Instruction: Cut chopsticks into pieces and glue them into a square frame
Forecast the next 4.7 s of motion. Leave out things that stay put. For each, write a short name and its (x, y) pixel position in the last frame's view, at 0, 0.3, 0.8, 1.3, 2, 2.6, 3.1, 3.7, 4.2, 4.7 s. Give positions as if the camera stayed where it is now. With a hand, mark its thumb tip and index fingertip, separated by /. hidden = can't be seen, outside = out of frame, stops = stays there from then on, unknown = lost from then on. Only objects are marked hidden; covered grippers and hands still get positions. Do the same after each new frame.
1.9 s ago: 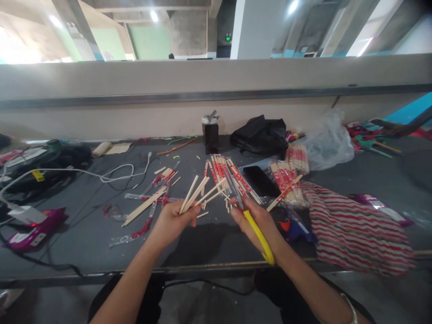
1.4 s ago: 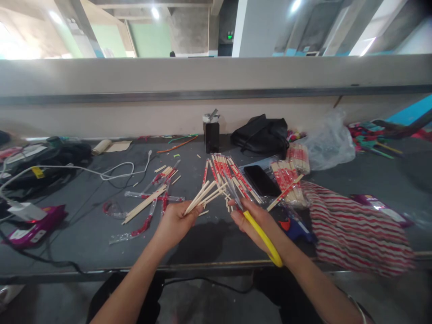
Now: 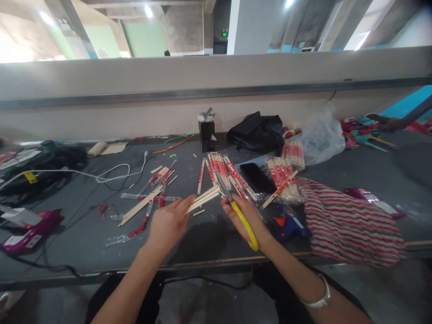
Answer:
scissors with yellow and red handles: (235, 207) (243, 202) (229, 200) (247, 201) (224, 209) (237, 192) (239, 191) (266, 178) (257, 183) (256, 185)
bunch of bare wooden chopsticks: (200, 202) (182, 191) (181, 193) (183, 193) (180, 195) (185, 203) (196, 201) (205, 204) (206, 205) (183, 193)
pair of wooden chopsticks: hidden hidden hidden hidden (202, 200) (202, 199) (208, 195) (229, 196) (231, 198) (226, 203)
clear and red chopstick wrapper: hidden hidden hidden hidden (202, 200) (202, 203) (207, 200) (222, 205) (222, 207) (197, 190)
left hand: (187, 209)/(195, 198) (189, 200)/(188, 201) (194, 201)/(192, 206) (197, 202)/(194, 207) (195, 200)/(198, 196) (203, 209)/(201, 204) (210, 210)/(207, 210) (216, 219)/(213, 216) (216, 221)/(214, 225) (196, 205)/(195, 203)
right hand: (224, 207)/(222, 208) (238, 200)/(236, 192) (233, 200)/(228, 191) (248, 199)/(245, 192) (211, 214)/(210, 195) (220, 195)/(227, 181) (221, 192)/(229, 178) (244, 176)/(252, 163) (240, 183)/(245, 171) unknown

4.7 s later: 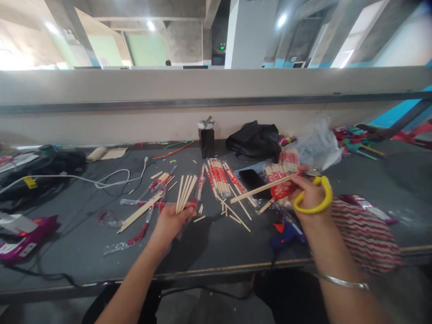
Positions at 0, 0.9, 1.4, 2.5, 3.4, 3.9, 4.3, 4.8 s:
scissors with yellow and red handles: (256, 190) (254, 193) (247, 203) (250, 218) (249, 220) (241, 222) (248, 221) (248, 217)
bunch of bare wooden chopsticks: (184, 198) (201, 220) (184, 205) (191, 205) (197, 208) (196, 208) (202, 214) (206, 211)
pair of wooden chopsticks: (226, 209) (217, 219) (206, 199) (214, 201) (218, 207) (212, 202) hidden hidden
left hand: (197, 210)/(195, 208) (214, 225)/(216, 234) (200, 212)/(203, 217) (203, 219)/(202, 220) (203, 223)/(201, 229) (196, 219)/(197, 222) (200, 223)/(205, 227) (200, 220)/(208, 218)

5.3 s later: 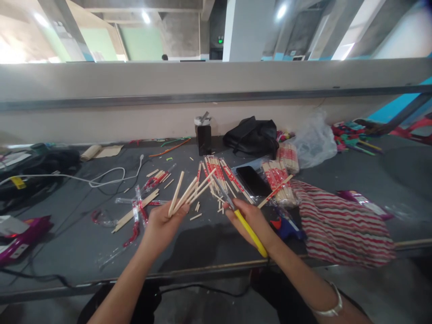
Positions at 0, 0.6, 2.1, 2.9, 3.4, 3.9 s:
scissors with yellow and red handles: (238, 213) (245, 219) (246, 220) (240, 215) (234, 217) (247, 210)
bunch of bare wooden chopsticks: (184, 198) (197, 207) (202, 214) (202, 210) (174, 210) (175, 207)
left hand: (186, 208)/(189, 208) (196, 216)/(198, 219) (192, 220)/(203, 212) (196, 219)/(200, 225) (187, 206)/(186, 201) (188, 202)/(188, 204)
right hand: (228, 211)/(225, 209) (232, 219)/(226, 212) (232, 221)/(226, 211) (227, 213)/(224, 214) (224, 216)/(222, 213) (251, 211)/(245, 195)

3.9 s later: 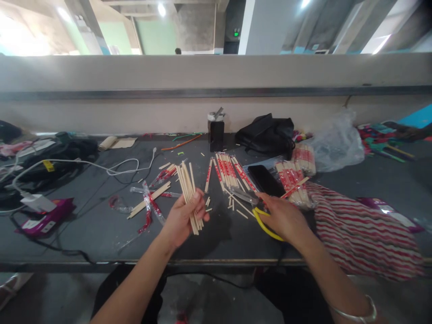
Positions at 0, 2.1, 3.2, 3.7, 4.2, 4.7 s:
scissors with yellow and red handles: (260, 208) (269, 213) stops
bunch of bare wooden chopsticks: (190, 198) (234, 197) (209, 198) (212, 205) (206, 203) (202, 201)
small bundle of bare wooden chopsticks: (149, 200) (140, 173) hidden hidden hidden hidden
left hand: (203, 195)/(203, 196) (144, 157)/(153, 163) (228, 195)/(225, 202) (231, 199)/(227, 206) (221, 195)/(221, 203) (216, 201)/(218, 206)
right hand: (263, 210)/(258, 194) (220, 197)/(214, 204) unknown

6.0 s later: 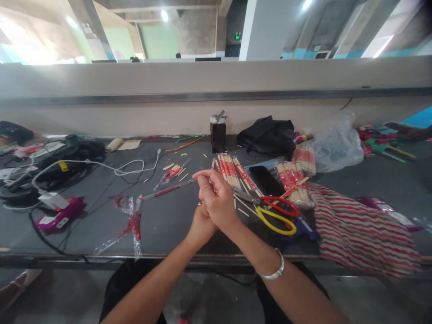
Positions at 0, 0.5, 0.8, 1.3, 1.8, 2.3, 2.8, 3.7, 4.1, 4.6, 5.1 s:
scissors with yellow and red handles: (267, 208) (267, 208) (267, 208) (267, 208) (267, 208) (263, 208) (276, 203) (240, 216) (243, 215) (244, 212) (235, 214)
bunch of bare wooden chopsticks: (209, 203) (217, 216) (215, 215) (216, 215) (214, 199) (204, 192) (198, 186) (211, 196) (213, 197) (214, 193) (209, 192)
left hand: (223, 212)/(221, 208) (227, 228)/(225, 231) (230, 222)/(226, 225) (232, 215)/(225, 209) (227, 203)/(220, 204) (214, 201)/(212, 207) (199, 194)/(194, 202) (201, 204)/(203, 208) (202, 205)/(203, 210) (203, 203)/(204, 208) (198, 201)/(198, 203)
right hand: (199, 178)/(194, 180) (206, 186)/(202, 186) (202, 185)/(196, 186) (204, 186)/(198, 187) (191, 201)/(194, 180) (266, 208)/(263, 200) (262, 202)/(260, 191) (235, 223)/(221, 200) (234, 216)/(223, 199) (233, 213)/(226, 203) (231, 219)/(224, 209)

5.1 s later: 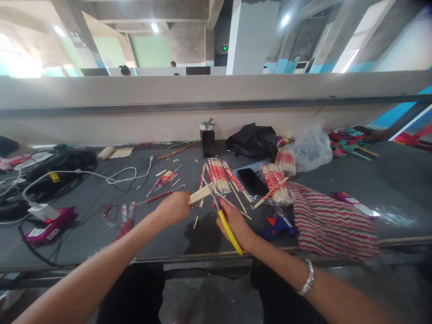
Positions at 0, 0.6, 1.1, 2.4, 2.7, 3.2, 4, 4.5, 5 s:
scissors with yellow and red handles: (221, 214) (227, 210) (225, 213) (234, 207) (227, 209) (238, 209) stops
bunch of bare wooden chopsticks: (198, 195) (204, 197) (202, 194) (206, 188) (200, 187) (172, 184) (180, 202) (176, 202) (176, 200)
left hand: (189, 204)/(188, 207) (188, 206)/(193, 206) (187, 201)/(191, 202) (211, 197)/(200, 205) (205, 195)/(195, 203) (181, 182)/(183, 194) (192, 201)/(190, 211) (189, 201)/(188, 209) (188, 199)/(189, 211)
right hand: (219, 219)/(212, 211) (221, 212)/(217, 211) (223, 216)/(215, 207) (226, 210)/(219, 203) (221, 210)/(218, 207) (231, 210)/(225, 200) (235, 207)/(233, 194) stops

